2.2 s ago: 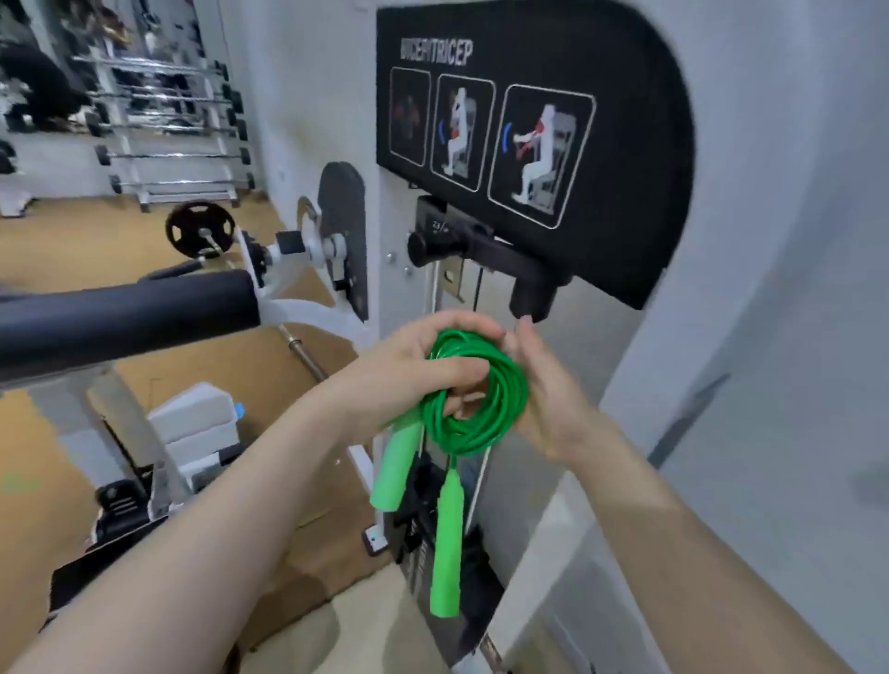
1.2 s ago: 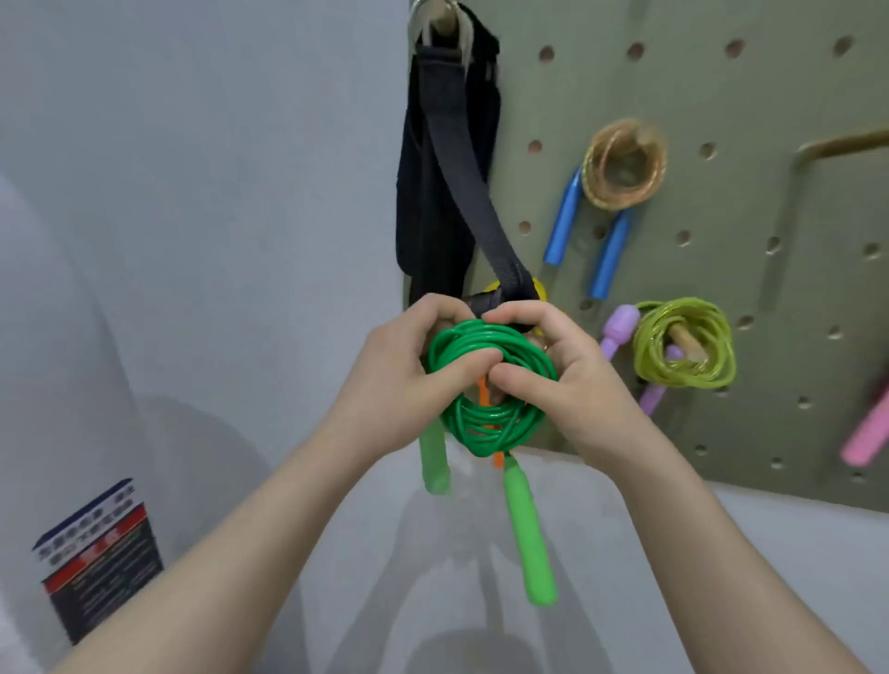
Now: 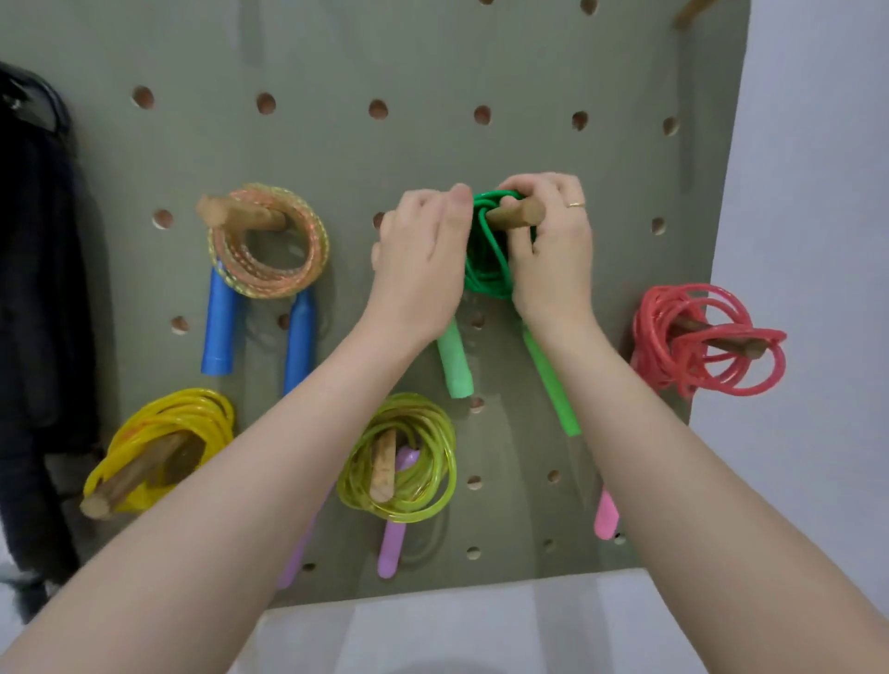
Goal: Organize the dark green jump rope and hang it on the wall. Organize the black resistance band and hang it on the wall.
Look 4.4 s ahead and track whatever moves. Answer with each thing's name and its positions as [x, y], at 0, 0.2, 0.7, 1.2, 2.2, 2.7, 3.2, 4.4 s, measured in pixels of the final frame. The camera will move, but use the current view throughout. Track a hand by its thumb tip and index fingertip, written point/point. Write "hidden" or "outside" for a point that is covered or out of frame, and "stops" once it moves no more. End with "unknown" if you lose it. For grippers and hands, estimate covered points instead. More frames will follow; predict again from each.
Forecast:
left hand: [470, 180]/[477, 202] [508, 247]/[471, 168] [470, 267]/[433, 170] outside outside outside outside outside
right hand: [507, 212]/[492, 198] [494, 213]/[498, 163] [481, 296]/[528, 226] outside outside outside outside outside

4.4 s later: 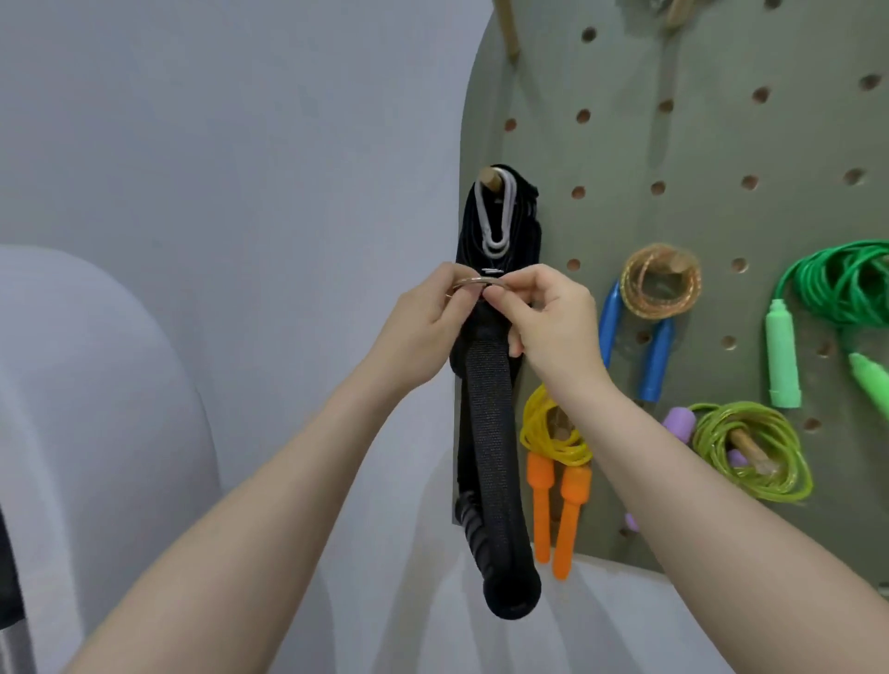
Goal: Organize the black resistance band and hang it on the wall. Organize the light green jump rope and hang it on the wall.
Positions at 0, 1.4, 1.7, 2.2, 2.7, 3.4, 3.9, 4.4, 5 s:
black resistance band handle strap: [492, 438] [494, 322] [488, 290] hidden hidden hidden hidden hidden hidden
left hand: [469, 283]/[487, 288] [478, 210]/[451, 163] [393, 336]/[412, 332] outside unknown
right hand: [488, 284]/[494, 291] [508, 186]/[525, 185] [413, 328]/[414, 342] outside unknown

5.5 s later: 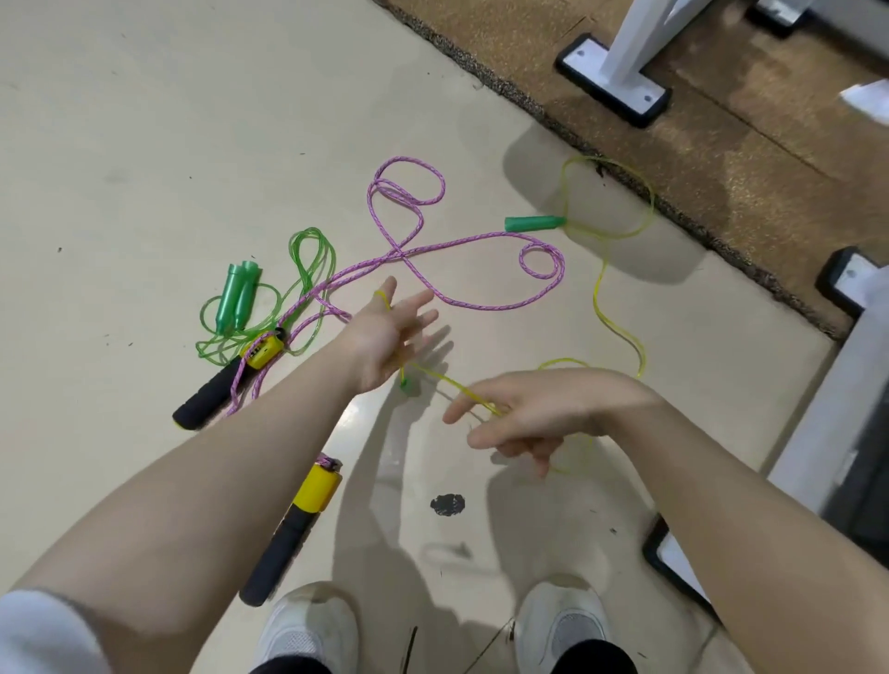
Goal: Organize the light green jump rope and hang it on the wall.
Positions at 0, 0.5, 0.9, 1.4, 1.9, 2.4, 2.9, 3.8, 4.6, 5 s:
yellow-green jump rope with green handles: [542, 368] [492, 357] [500, 375] [476, 348] [464, 338] [447, 323] [472, 357] [458, 354] [438, 350] [469, 343]
left hand: [419, 306]/[396, 279] [525, 293]/[559, 270] [448, 302]/[452, 338] [509, 272]/[523, 255] [453, 272]/[482, 380] [456, 271]/[432, 263] [490, 291]/[509, 409] [482, 278]/[517, 397] [449, 291]/[465, 363] [516, 266]/[545, 329]
right hand: [464, 437]/[448, 433] [476, 367]/[471, 394] [452, 363]/[449, 381] [467, 366]/[470, 398] [520, 239]/[519, 276] [473, 389]/[461, 415] [546, 278]/[541, 287] [498, 290]/[506, 318] [456, 332]/[453, 344] [491, 319]/[485, 340]

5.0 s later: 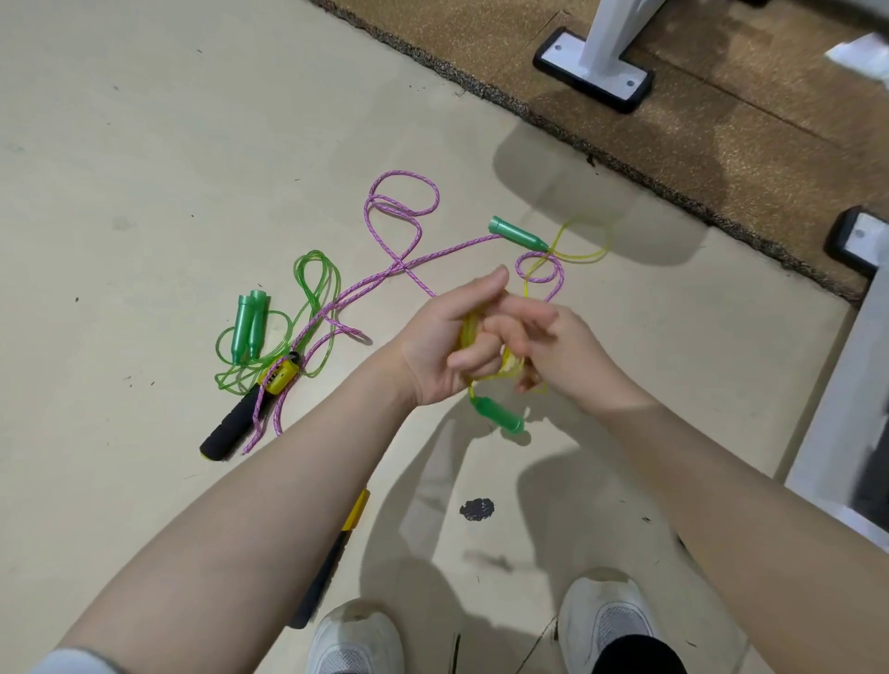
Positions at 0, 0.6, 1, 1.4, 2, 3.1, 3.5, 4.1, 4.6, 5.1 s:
yellow-green jump rope with green handles: [479, 347] [466, 354] [433, 302] [450, 370] [411, 318] [439, 342] [461, 337] [451, 376] [463, 366] [517, 297]
left hand: [517, 267]/[553, 326] [466, 269]/[522, 396] [429, 216]/[476, 230] [468, 291]/[500, 396] [416, 238]/[441, 252] [469, 264]/[490, 321] [461, 262]/[476, 315] [491, 306]/[501, 402] [469, 276]/[482, 354] [474, 308]/[505, 358]
right hand: [498, 321]/[495, 342] [500, 270]/[522, 295] [465, 379]/[484, 411] [465, 302]/[491, 340] [464, 403]/[438, 397] [453, 363]/[469, 352] [514, 285]/[490, 265] [472, 342]/[464, 336] [455, 335]/[483, 350] [534, 273]/[537, 289]

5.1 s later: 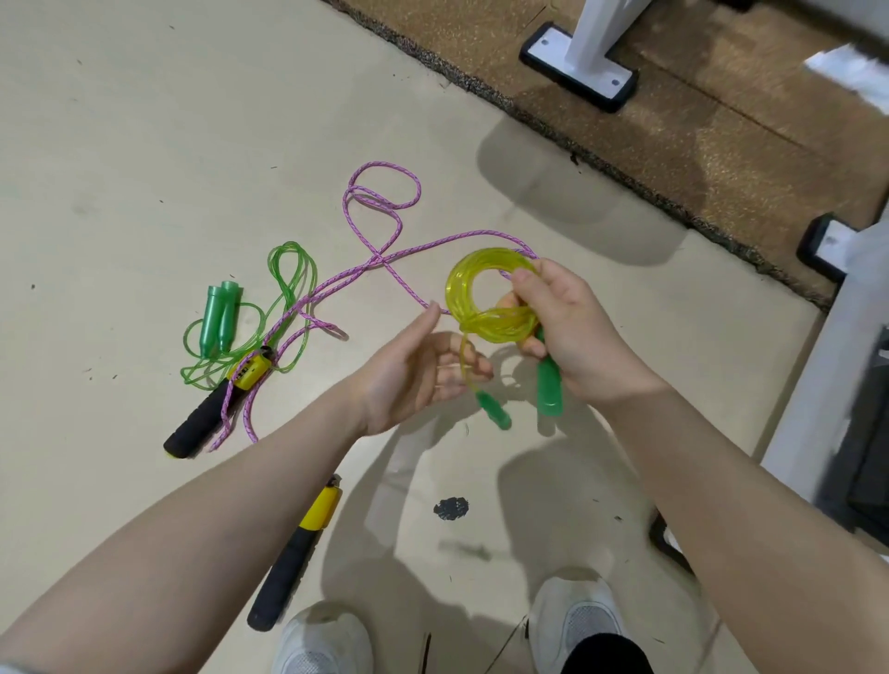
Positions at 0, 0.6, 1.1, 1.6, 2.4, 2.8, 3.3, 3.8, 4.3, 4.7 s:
yellow-green jump rope with green handles: [493, 296] [482, 342] [490, 306] [494, 319] [456, 319] [430, 297] [432, 330] [423, 323] [412, 301] [442, 314]
left hand: [449, 306]/[480, 358] [465, 286]/[478, 315] [505, 297]/[515, 296] [490, 301]/[494, 317] [448, 293]/[449, 320] [409, 273]/[421, 289] [411, 308]/[419, 320] [402, 306]/[412, 315] [395, 279]/[406, 283] [428, 290]/[432, 273]
right hand: [511, 271]/[513, 288] [485, 311]/[490, 306] [501, 270]/[505, 305] [506, 283]/[512, 315] [534, 317]/[495, 342] [512, 330]/[493, 341] [553, 423]/[552, 404] [554, 324]/[544, 313] [474, 314]/[468, 300] [453, 304]/[464, 310]

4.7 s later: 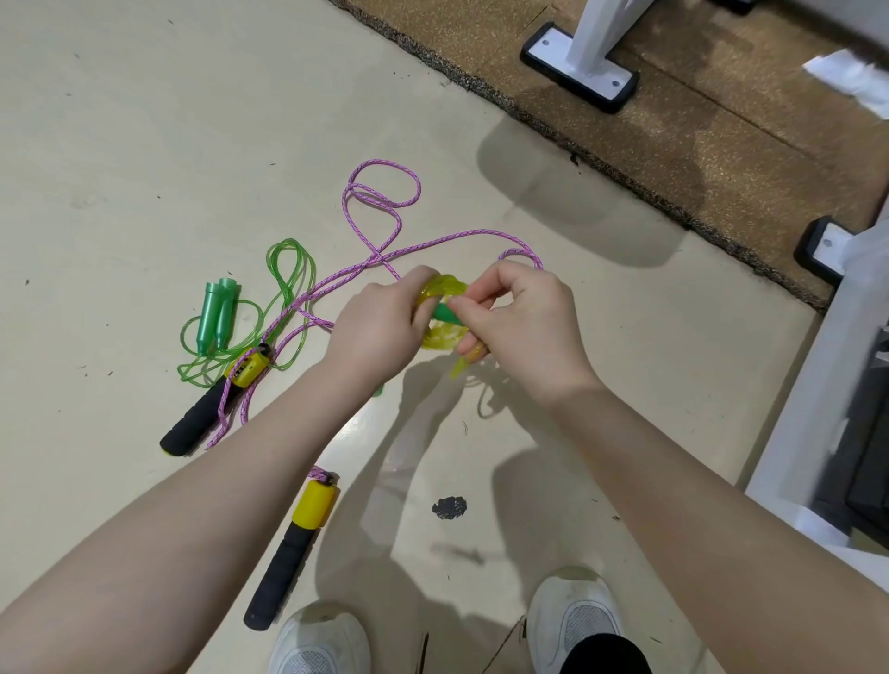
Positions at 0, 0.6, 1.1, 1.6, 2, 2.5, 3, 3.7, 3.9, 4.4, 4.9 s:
yellow-green jump rope with green handles: [443, 313] [463, 313] [463, 302] [478, 327] [498, 333] outside hidden hidden hidden hidden hidden
left hand: [429, 288]/[432, 271] [455, 289]/[473, 301] [448, 275]/[470, 280] [501, 302]/[506, 317] [502, 345]/[526, 313] outside unknown
right hand: [454, 302]/[465, 309] [539, 253]/[510, 223] [496, 325]/[487, 258] [467, 322]/[471, 254] [479, 320]/[460, 278] unknown

